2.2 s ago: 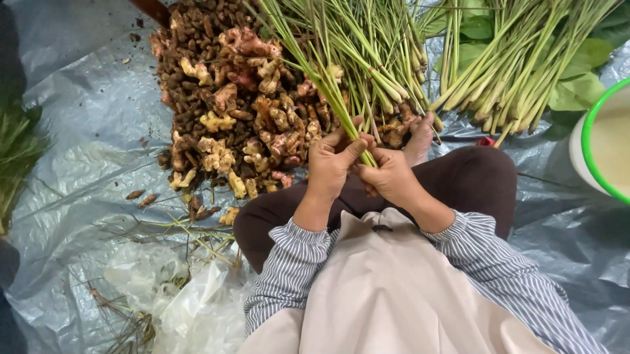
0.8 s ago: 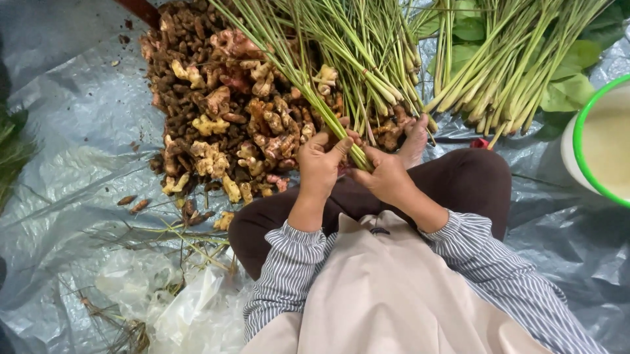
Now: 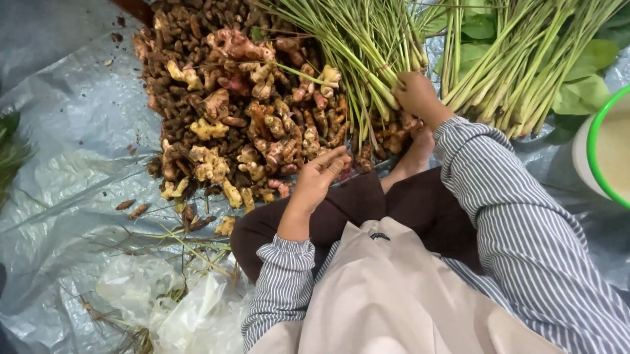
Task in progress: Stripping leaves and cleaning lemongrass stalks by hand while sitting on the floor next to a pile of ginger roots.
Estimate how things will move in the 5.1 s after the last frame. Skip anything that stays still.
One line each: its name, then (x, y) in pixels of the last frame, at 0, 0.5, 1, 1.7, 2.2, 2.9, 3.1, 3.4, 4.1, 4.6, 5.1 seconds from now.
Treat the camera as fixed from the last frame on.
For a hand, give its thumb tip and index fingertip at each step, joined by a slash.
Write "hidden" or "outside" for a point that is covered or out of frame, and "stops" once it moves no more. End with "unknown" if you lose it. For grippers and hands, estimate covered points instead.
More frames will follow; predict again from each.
bunch of lemongrass stalks: hidden hidden (505, 46) (417, 94) (416, 95) (277, 88) (279, 94) (309, 103) (309, 88) (300, 93) (275, 106)
left hand: (343, 159)/(344, 148) (329, 167)/(333, 155) (332, 165)/(336, 155) (395, 161)/(404, 152) (411, 186)/(404, 180) (353, 151)/(347, 137) (320, 140)/(342, 122) (341, 149)/(350, 149) (334, 130)/(353, 110) (323, 128)/(332, 106) (342, 143)/(341, 133)
right hand: (393, 91)/(397, 79) (465, 83)/(471, 83) (471, 87)/(483, 69) (401, 139)/(415, 109) (412, 123)/(427, 98) (365, 169)/(363, 137) (369, 163)/(362, 150) (366, 165)/(358, 165) (374, 167)/(367, 158) (367, 170)/(359, 154) (396, 146)/(361, 152)

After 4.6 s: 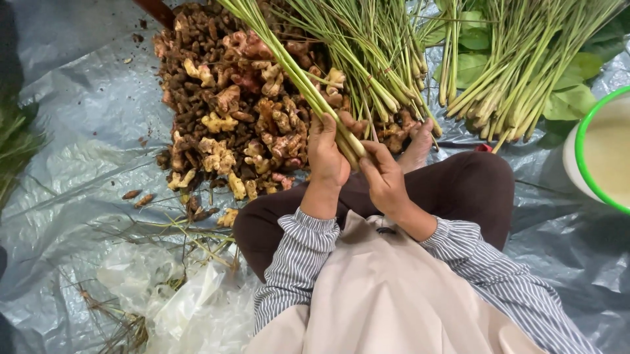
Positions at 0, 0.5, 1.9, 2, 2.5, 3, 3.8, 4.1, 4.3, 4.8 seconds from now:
bunch of lemongrass stalks: (301, 81) (277, 92) (249, 187) (248, 198) (260, 202) (277, 172) (296, 193) (303, 198) (307, 188) (315, 178)
left hand: (323, 115)/(333, 96) (340, 131)/(339, 121) (321, 169)/(325, 144) (325, 173)/(325, 147) (312, 170)/(300, 153) (299, 149)/(302, 171) (340, 167)/(333, 157) (354, 173)/(341, 152) (342, 168)/(341, 162) (344, 164)/(346, 173)
right hand: (364, 159)/(357, 143) (393, 136)/(358, 143) (342, 165)/(343, 168) (343, 166)/(341, 167) (355, 106)/(343, 129) (349, 167)/(348, 167) (380, 101)/(371, 107) (388, 108)/(381, 112) (382, 108)/(379, 105) (395, 86)/(376, 82)

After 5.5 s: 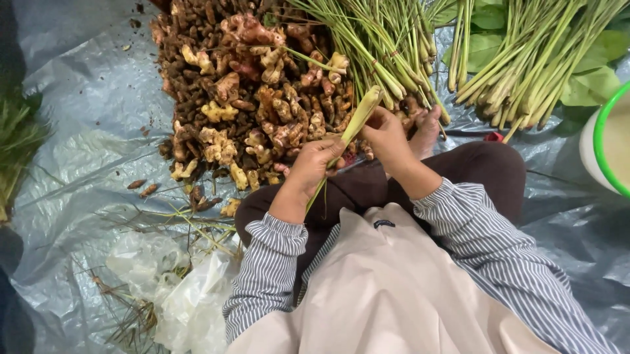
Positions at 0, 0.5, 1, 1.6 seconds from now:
bunch of lemongrass stalks: (335, 152) (337, 151) (321, 175) (298, 183)
left hand: (346, 138)/(347, 149) (344, 139)/(346, 151) (351, 160)/(360, 160) (334, 164)/(334, 159)
right hand: (352, 128)/(358, 121) (362, 129)/(363, 126) (395, 115)/(356, 126) (399, 125)/(385, 116)

